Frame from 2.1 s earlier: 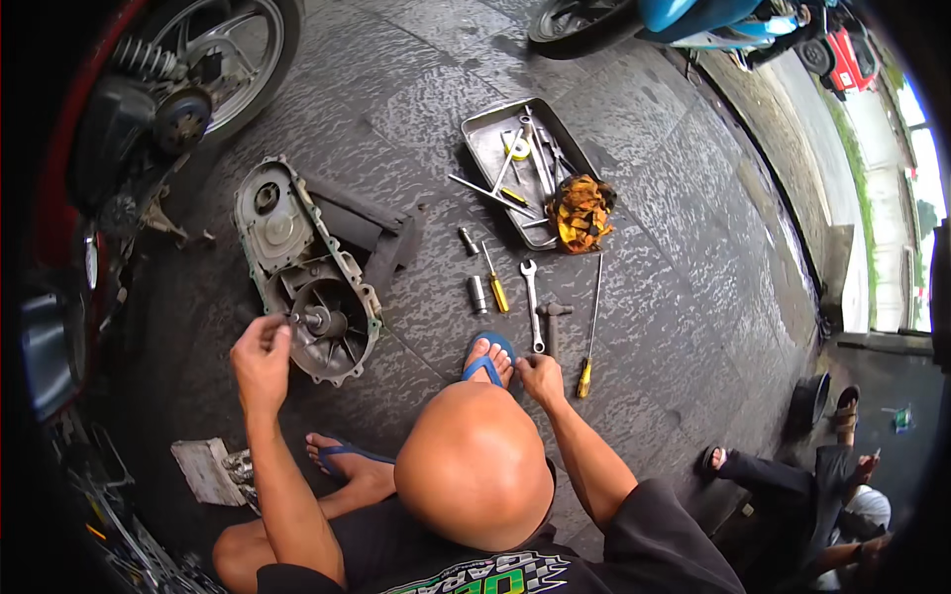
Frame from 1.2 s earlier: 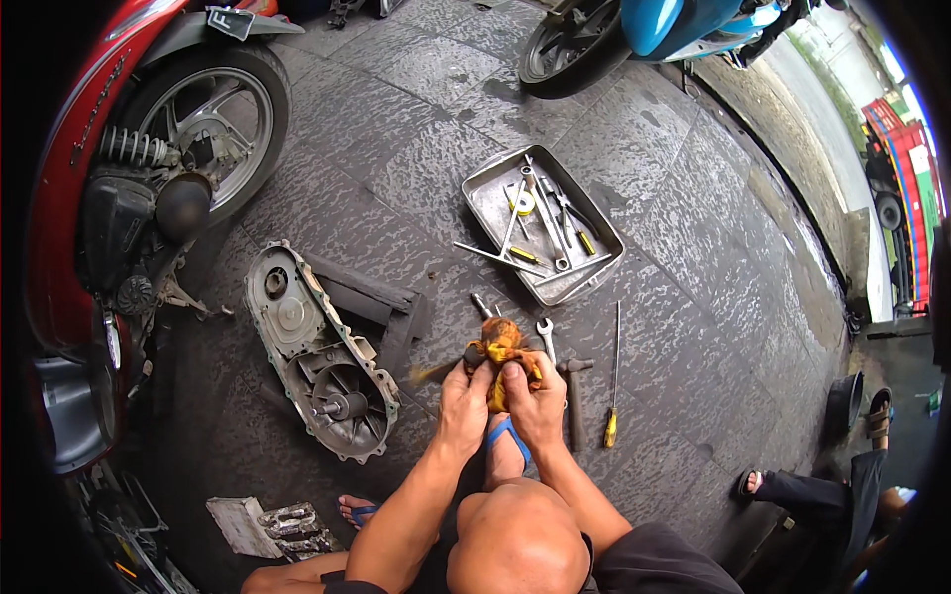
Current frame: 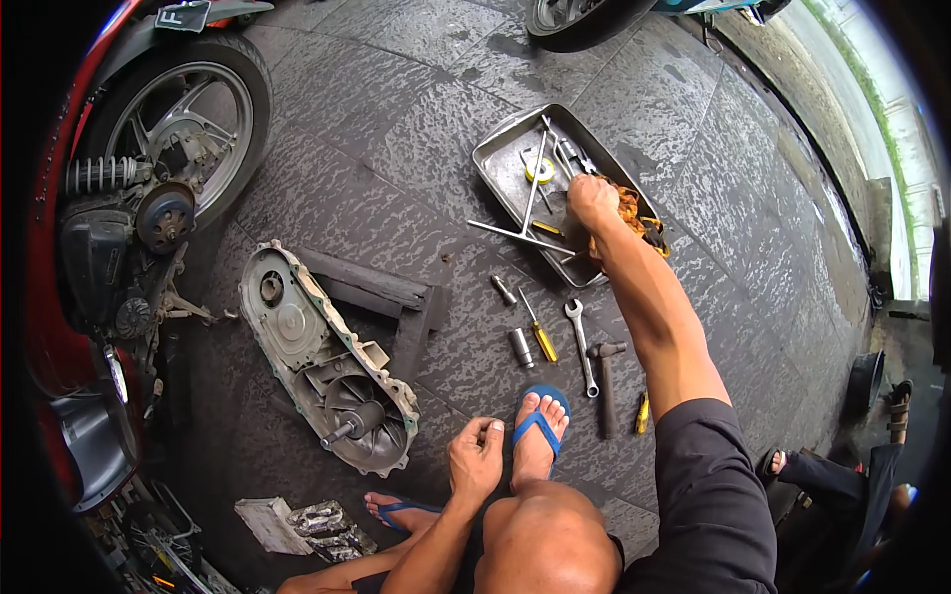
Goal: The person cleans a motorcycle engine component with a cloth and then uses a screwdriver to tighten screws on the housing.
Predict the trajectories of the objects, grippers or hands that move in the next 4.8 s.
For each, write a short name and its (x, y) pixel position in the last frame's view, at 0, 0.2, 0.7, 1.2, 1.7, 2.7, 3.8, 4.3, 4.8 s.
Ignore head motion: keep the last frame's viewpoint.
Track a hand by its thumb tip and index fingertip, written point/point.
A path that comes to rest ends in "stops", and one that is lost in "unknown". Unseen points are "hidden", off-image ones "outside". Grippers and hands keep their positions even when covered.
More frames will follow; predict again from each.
silver ring wrench: (566, 163) (589, 152) (566, 282) (540, 344) (439, 410) (417, 389) (423, 345) (423, 442) (420, 458)
short yellow-handled screwdriver: (539, 330) (539, 330) (539, 330) (539, 330) (429, 451) (414, 403) (409, 393) (390, 409) (387, 415)
metal engine housing cover: (327, 358) (327, 358) (327, 358) (327, 358) (327, 358) (327, 358) (346, 338) (369, 337) (388, 334)
left hand: (499, 424)/(497, 425) (516, 420)/(514, 421) (499, 419)/(496, 420) (508, 431)/(492, 399) (423, 495)/(431, 490) (378, 461)/(379, 456) (398, 436)/(393, 440) (389, 446)/(387, 446) (391, 448)/(389, 450)
right hand: (578, 191)/(581, 192) (591, 182)/(604, 183) (555, 288)/(566, 302) (517, 401)/(530, 389) (448, 429)/(473, 422) (407, 422)/(428, 425) (392, 376)/(412, 363) (426, 464)/(430, 471) (417, 478)/(429, 483)

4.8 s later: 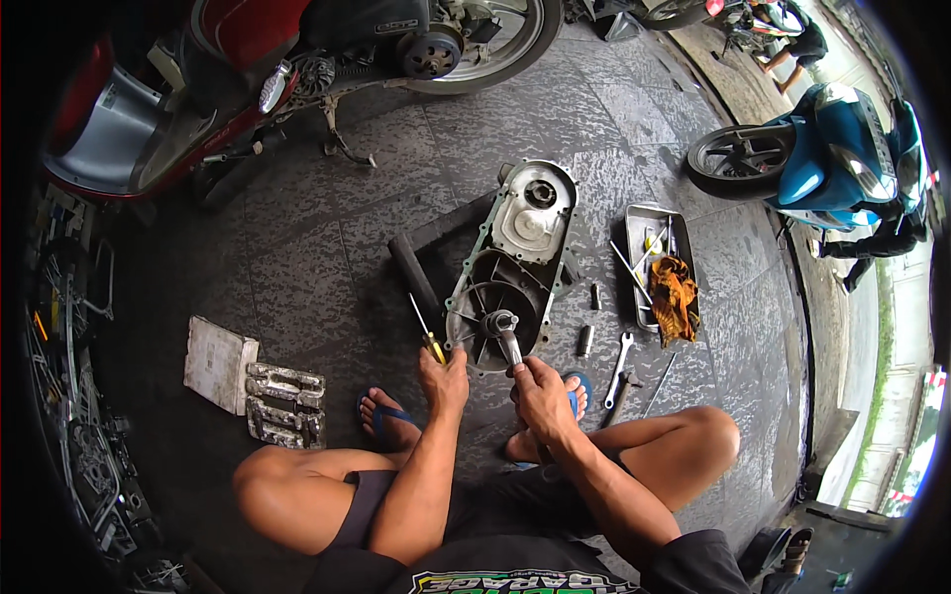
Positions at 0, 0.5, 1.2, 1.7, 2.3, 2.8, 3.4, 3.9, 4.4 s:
silver ring wrench: (516, 356) (500, 323) (471, 308) (425, 317) (498, 343) (508, 326) (554, 330) (545, 324) (550, 322)
short yellow-handled screwdriver: (429, 334) (391, 349) (383, 303) (405, 327) (448, 371) (465, 367) (450, 293) hidden hidden
metal engine housing cover: (513, 267) (445, 245) (437, 234) (459, 249) (489, 244) stops
left hand: (458, 349)/(444, 353) (425, 353)/(423, 358) (419, 323)/(389, 309) (384, 344)/(383, 353) (449, 387)/(460, 401) (464, 383)/(473, 403) (467, 305)/(469, 317) (501, 285)/(502, 298) (467, 277)/(478, 291)
right hand: (520, 365)/(515, 379) (503, 339)/(508, 336) (475, 353)/(482, 345) (421, 342)/(426, 341) (509, 349)/(508, 368) (511, 325)/(523, 340) (489, 331)/(499, 326) (474, 320)/(485, 319) (458, 344)/(465, 346)

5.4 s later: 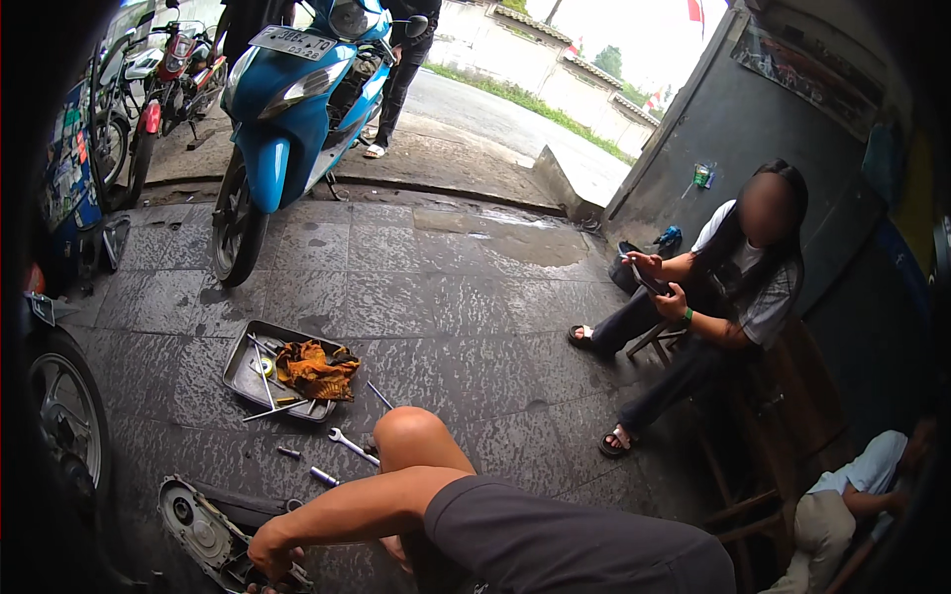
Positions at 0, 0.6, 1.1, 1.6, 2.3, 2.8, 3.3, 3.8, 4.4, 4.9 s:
silver ring wrench: (291, 509) (265, 504) (274, 554) (267, 552) (265, 551) (272, 542) (279, 532) (286, 522) (312, 569) (252, 515)
short yellow-handled screwdriver: hidden hidden hidden hidden hidden hidden outside outside (276, 592) (266, 592)
left hand: (236, 590)/(248, 581) (239, 591)/(257, 586) (234, 592)/(259, 588) (234, 592)/(258, 590) (233, 593)/outside (233, 588)/(261, 589) (235, 586)/(261, 585) (246, 588)/(270, 586) stops
right hand: (284, 579)/(293, 573) (274, 577)/(273, 556) (299, 589)/(305, 584) outside/(308, 587) (282, 585)/(294, 589) (292, 593)/outside (290, 570)/(299, 569) (283, 558)/(293, 551) (304, 569)/(305, 567) (274, 561)/(279, 541)

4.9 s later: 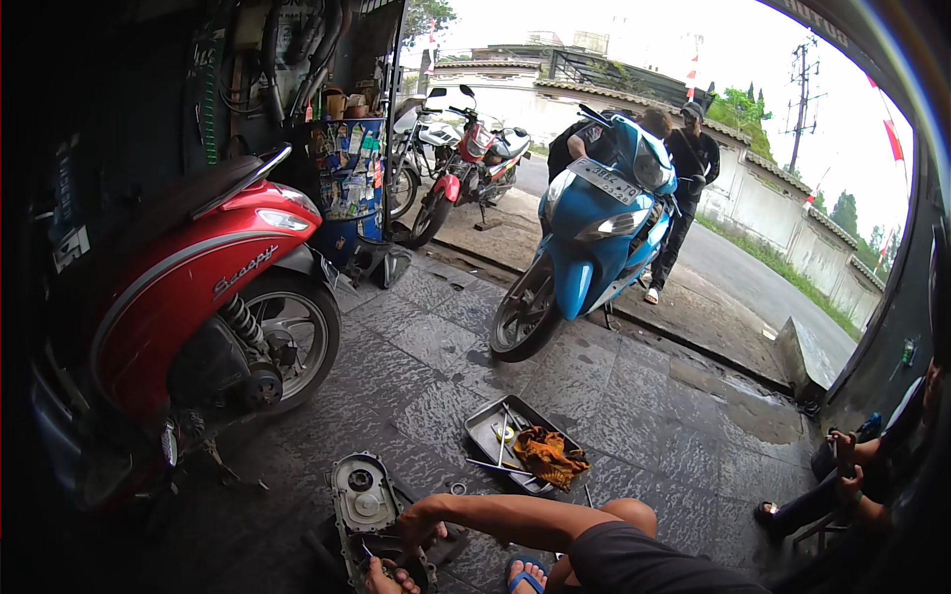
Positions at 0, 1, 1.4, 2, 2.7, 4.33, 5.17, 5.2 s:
silver ring wrench: (426, 518) (411, 574) (430, 520) (438, 544) (444, 530) (460, 530) (456, 536) (455, 536)
short yellow-handled screwdriver: (380, 567) (363, 566) (357, 565) (376, 578) hidden hidden hidden hidden
left hand: (366, 552)/(393, 567) (353, 549)/(376, 562) (349, 545)/(375, 558) stops
right hand: (410, 556)/(428, 547) (403, 580)/outside (395, 558)/(418, 555) (400, 564)/(424, 566) (410, 560)/(415, 564) (409, 571)/(428, 567) (408, 570)/(420, 566) (408, 570)/(419, 567)

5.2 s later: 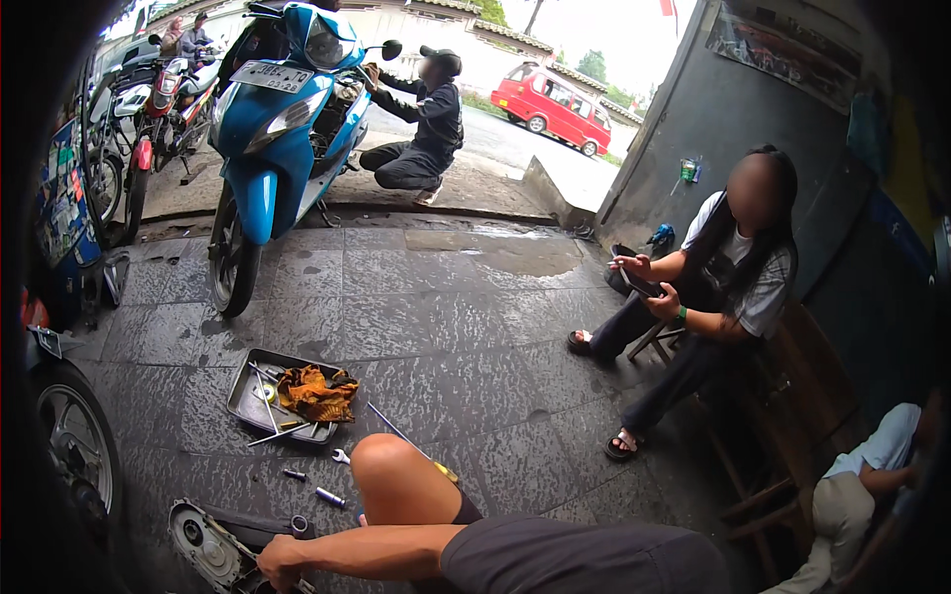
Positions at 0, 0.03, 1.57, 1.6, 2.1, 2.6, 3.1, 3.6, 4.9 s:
silver ring wrench: (293, 535) (293, 535) hidden hidden (261, 513) (256, 518) (270, 524) (284, 530) (259, 531)
right hand: (292, 593)/(297, 582) (292, 593)/(297, 582) outside outside (277, 587)/(287, 565) (272, 582)/(279, 566) outside (278, 586)/(292, 577) (272, 589)/(283, 575)

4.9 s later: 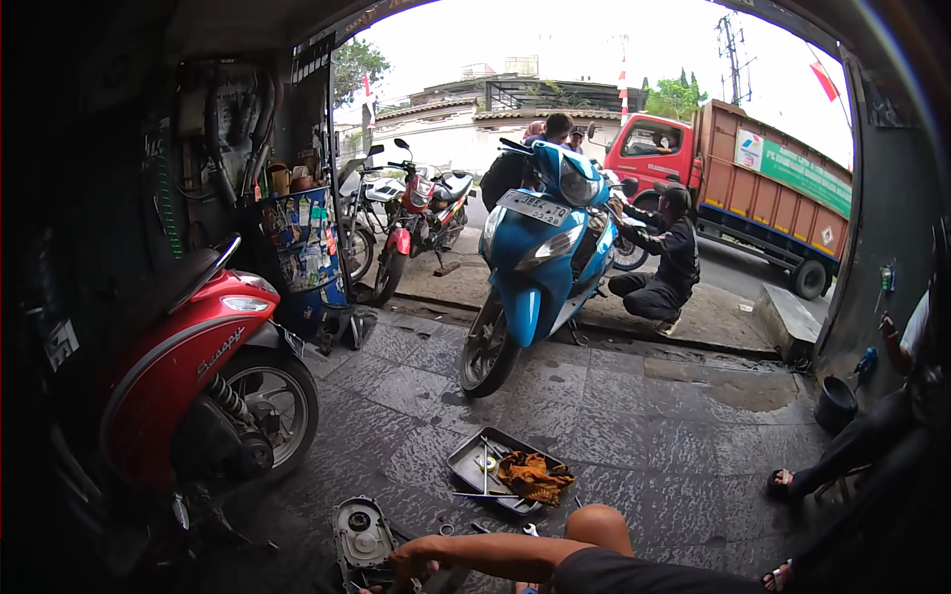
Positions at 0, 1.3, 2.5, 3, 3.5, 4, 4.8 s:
silver ring wrench: (432, 541) (428, 543) (396, 529) (430, 550) (433, 593) (443, 555) (416, 533)
short yellow-handled screwdriver: hidden outside outside outside outside (394, 593) (376, 585)
right hand: (403, 581)/(423, 578) (406, 585)/(424, 576) (398, 580)/(408, 569) (409, 581)/(423, 573) (427, 593)/outside (420, 582)/(436, 582) (403, 571)/(420, 561)

